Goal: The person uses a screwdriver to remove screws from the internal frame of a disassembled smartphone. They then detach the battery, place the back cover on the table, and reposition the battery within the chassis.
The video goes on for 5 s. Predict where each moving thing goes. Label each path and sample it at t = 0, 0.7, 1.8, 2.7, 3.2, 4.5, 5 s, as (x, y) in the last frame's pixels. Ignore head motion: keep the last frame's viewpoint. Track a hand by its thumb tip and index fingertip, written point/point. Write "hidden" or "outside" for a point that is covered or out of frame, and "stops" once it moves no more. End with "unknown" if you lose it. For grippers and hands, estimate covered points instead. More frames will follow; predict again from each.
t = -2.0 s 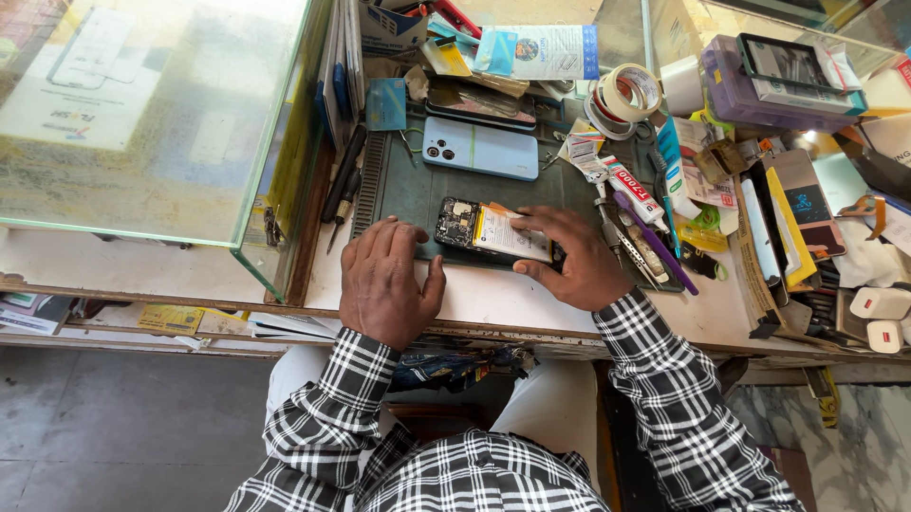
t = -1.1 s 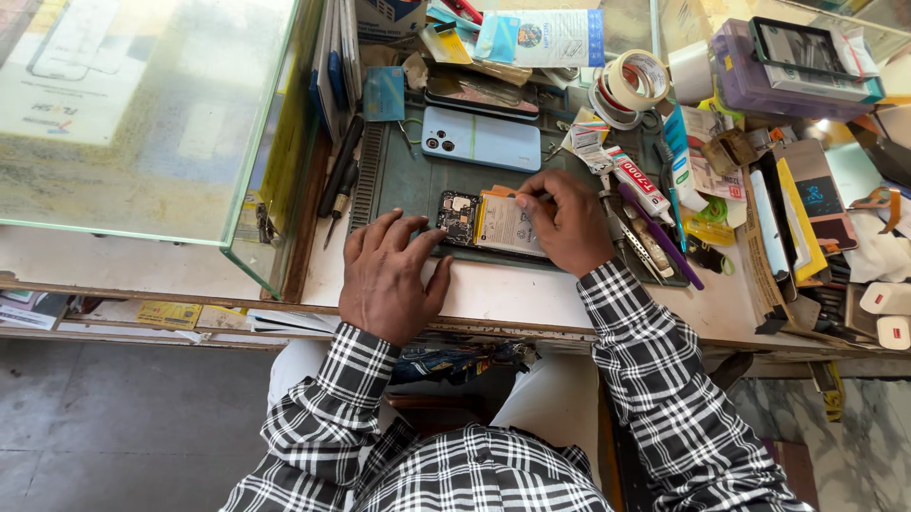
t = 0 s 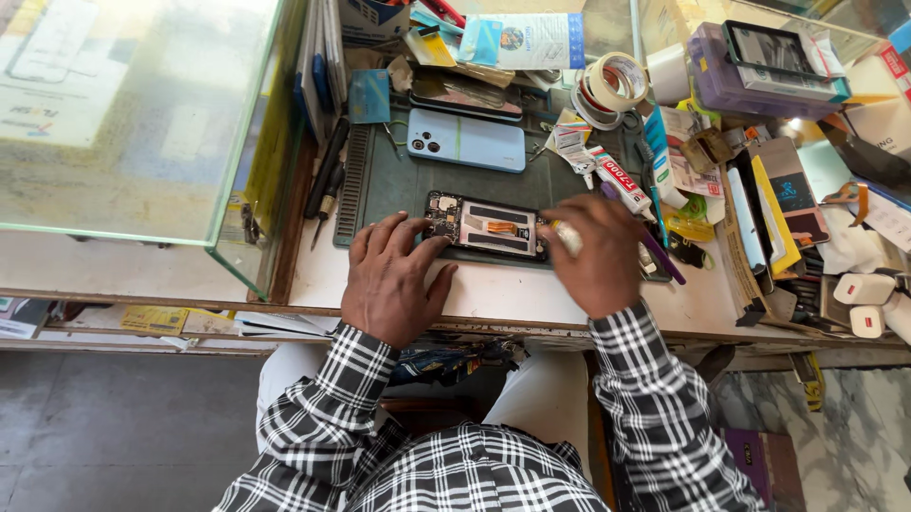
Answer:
silver phone battery with orange tab: (572, 240) hidden (559, 211) stops
left hand: (450, 268)/(440, 241) (440, 258)/(429, 232) (438, 255)/(428, 228) (425, 245)/(415, 222) stops
right hand: (545, 233)/(552, 216) (485, 202)/(487, 194) (461, 218)/(464, 199) (454, 211)/(450, 195) (453, 210)/(444, 196) stops

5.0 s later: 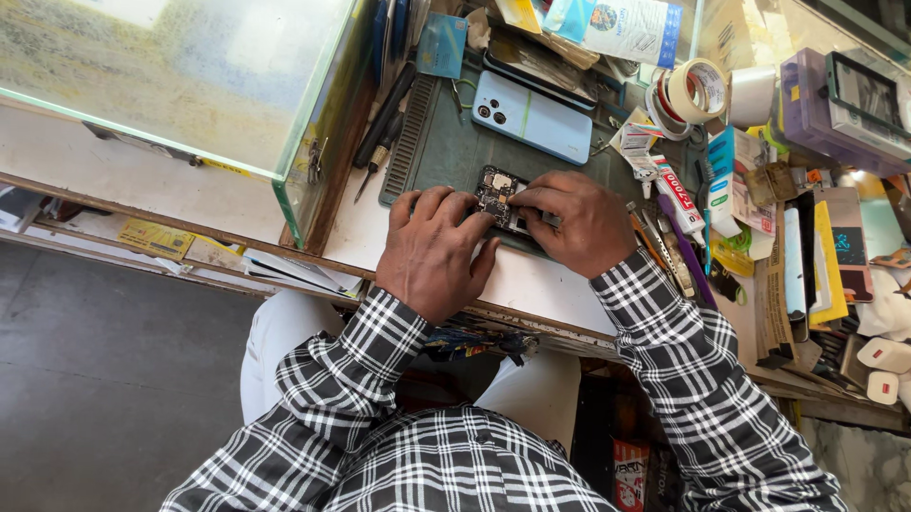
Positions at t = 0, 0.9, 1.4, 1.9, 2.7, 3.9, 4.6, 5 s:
silver phone battery with orange tab: (645, 239) (645, 239) (645, 239) (645, 277) (664, 293) (657, 290) (649, 250) (597, 230)
left hand: (493, 243)/(486, 218) (494, 247)/(487, 220) (499, 249)/(492, 223) (504, 275)/(496, 240) (550, 318)/(540, 249) (555, 311)/(552, 257) (557, 310)/(554, 255) (554, 302)/(549, 252)
right hand: (525, 215)/(514, 198) (525, 208)/(517, 197) (531, 209)/(521, 200) (637, 294)/(659, 268) (638, 319)/(668, 280) (643, 292)/(664, 260) (653, 255)/(670, 233) (609, 229)/(619, 209)

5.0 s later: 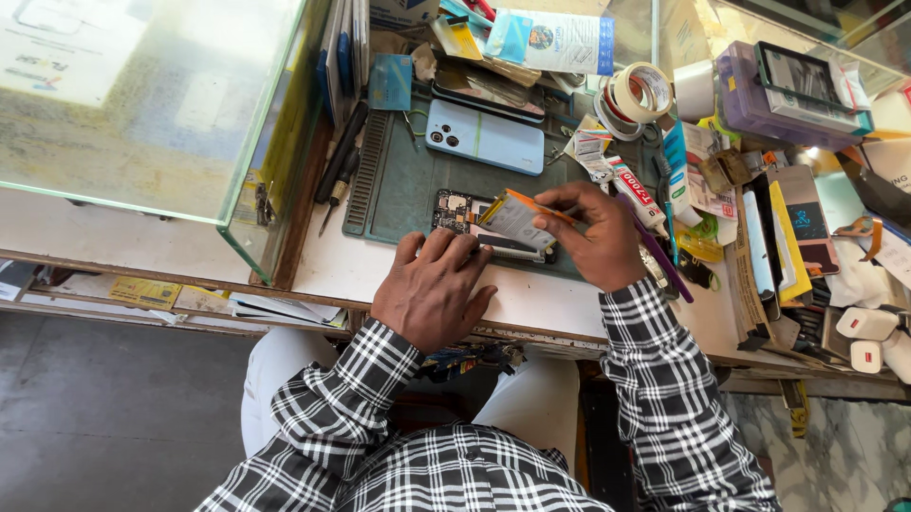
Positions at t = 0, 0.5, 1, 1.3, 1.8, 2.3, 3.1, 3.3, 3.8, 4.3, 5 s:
left hand: (489, 292)/(481, 247) (489, 285)/(481, 243) (488, 281)/(483, 238) (491, 277)/(485, 237) (489, 275)/(482, 234) (484, 272)/(478, 233) (485, 277)/(480, 237) (482, 278)/(476, 238) (488, 280)/(482, 236) (495, 292)/(490, 250) (491, 287)/(486, 248)
right hand: (537, 221)/(543, 201) (527, 213)/(524, 197) (518, 237)/(519, 198) (516, 241)/(516, 197) (493, 199)/(492, 187) (498, 210)/(486, 197) (493, 213)/(489, 196) (513, 232)/(511, 195) (525, 247)/(515, 222) (539, 252)/(511, 231) (494, 212)/(486, 205)

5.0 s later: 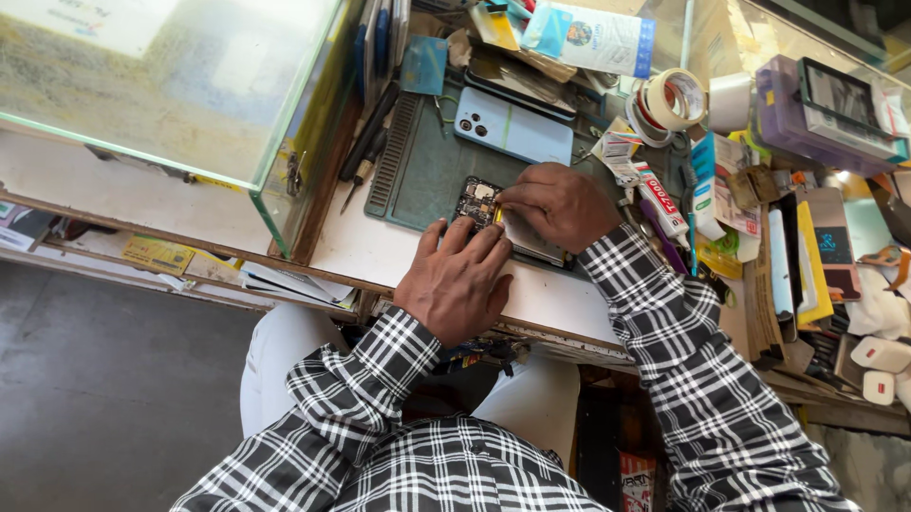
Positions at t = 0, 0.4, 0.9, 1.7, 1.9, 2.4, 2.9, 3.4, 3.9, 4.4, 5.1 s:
left hand: (504, 282)/(502, 242) (500, 273)/(497, 236) (498, 273)/(496, 233) (488, 273)/(479, 238) (485, 272)/(480, 236) (484, 272)/(478, 236) (485, 267)/(480, 232) (487, 267)/(481, 231) (487, 264)/(481, 229) (486, 277)/(478, 242) (493, 274)/(490, 239)
right hand: (513, 207)/(505, 199) (506, 194)/(501, 186) (500, 196)/(507, 188) (485, 195)/(490, 182) (482, 194)/(486, 180) (493, 195)/(485, 179) (507, 197)/(488, 182) (499, 196)/(487, 176) (513, 194)/(484, 178) (498, 192)/(490, 178) (512, 197)/(498, 185)

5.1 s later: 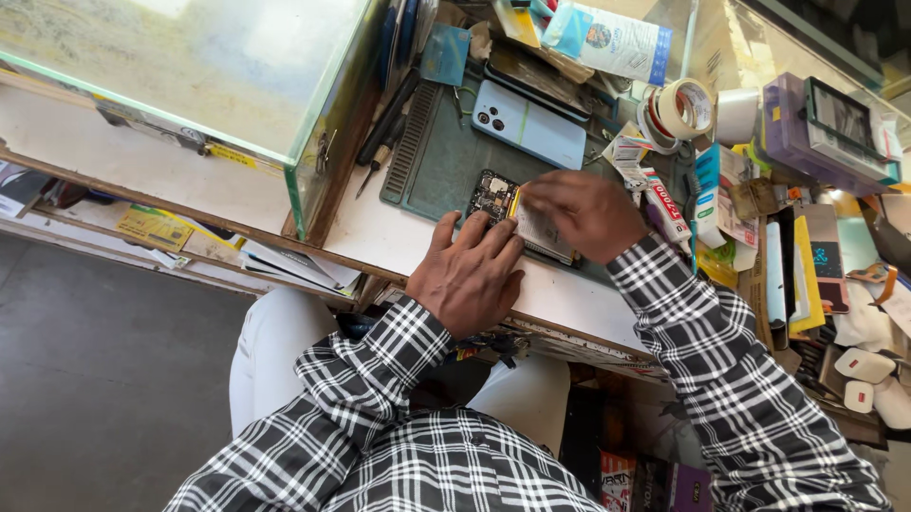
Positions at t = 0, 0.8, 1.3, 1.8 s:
left hand: (516, 277)/(514, 243) (514, 282)/(516, 244) (520, 284)/(514, 242) (521, 298)/(523, 242)
right hand: (536, 203)/(523, 191) (515, 192)/(524, 189) (513, 194)/(524, 189) (664, 167)/(669, 167)

